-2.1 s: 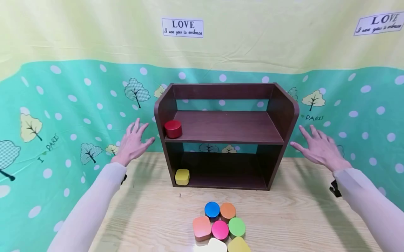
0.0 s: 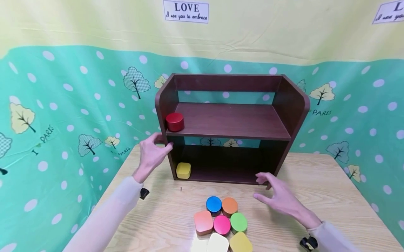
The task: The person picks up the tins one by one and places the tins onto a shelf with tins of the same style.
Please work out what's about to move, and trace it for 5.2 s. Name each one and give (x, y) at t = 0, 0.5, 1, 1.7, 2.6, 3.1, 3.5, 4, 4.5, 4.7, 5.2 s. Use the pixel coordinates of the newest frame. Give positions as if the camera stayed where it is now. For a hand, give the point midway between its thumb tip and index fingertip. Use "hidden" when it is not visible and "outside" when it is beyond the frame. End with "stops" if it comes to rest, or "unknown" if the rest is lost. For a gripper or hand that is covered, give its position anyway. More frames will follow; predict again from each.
round orange tin: (230, 206) (230, 206) (230, 206) (230, 204) (230, 204) (229, 202) (228, 194) (224, 178) (217, 152) (211, 142) (202, 126)
right hand: (254, 187) (237, 200) (229, 208) (225, 205) (226, 204) (226, 203) (224, 194) (220, 178) (213, 152) (207, 142) (197, 124)

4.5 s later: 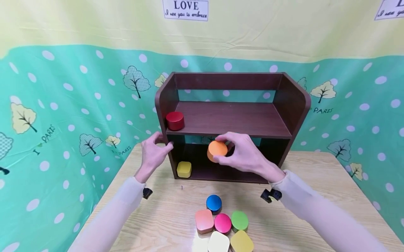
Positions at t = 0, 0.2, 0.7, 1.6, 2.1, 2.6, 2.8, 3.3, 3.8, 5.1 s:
round orange tin: (217, 151) (211, 141) (202, 125) (195, 122) stops
right hand: (213, 151) (207, 140) (197, 123) (191, 121) (198, 122) (211, 145) (214, 160) (217, 182) (216, 195) (211, 206)

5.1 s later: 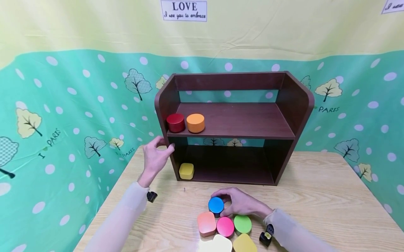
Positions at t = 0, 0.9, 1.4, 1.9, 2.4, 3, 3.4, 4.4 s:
round blue tin: (216, 206) (216, 205) (215, 200) (213, 196) (212, 182) (213, 164) (214, 153) (217, 126)
right hand: (212, 208) (213, 207) (212, 201) (209, 198) (208, 184) (210, 163) (211, 152) (214, 126)

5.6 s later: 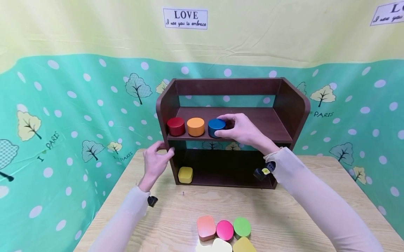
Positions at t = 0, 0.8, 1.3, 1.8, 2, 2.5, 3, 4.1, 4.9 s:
right hand: (214, 127) (215, 127) (225, 131) (241, 141) (244, 148) (249, 165) (248, 186) (245, 219) (242, 230)

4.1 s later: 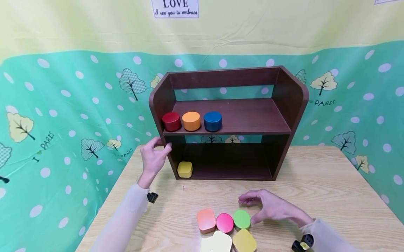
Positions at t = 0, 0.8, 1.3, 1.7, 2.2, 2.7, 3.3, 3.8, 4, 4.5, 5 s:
round green tin: (242, 220) (242, 220) (242, 220) (242, 220) (241, 218) (243, 212) (244, 200) (243, 191) (242, 187) (239, 173) (237, 162)
right hand: (244, 212) (241, 223) (240, 225) (239, 225) (239, 224) (240, 215) (241, 202) (239, 193) (238, 188) (235, 174) (233, 162)

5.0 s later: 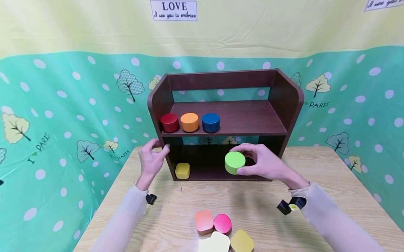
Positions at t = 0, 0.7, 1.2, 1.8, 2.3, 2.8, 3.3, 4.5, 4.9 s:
round green tin: (235, 162) (235, 149) (235, 145) (235, 136) (236, 127) (235, 123) (234, 122) stops
right hand: (231, 163) (231, 149) (231, 144) (231, 135) (233, 126) (232, 121) (231, 121) (230, 122) (235, 123)

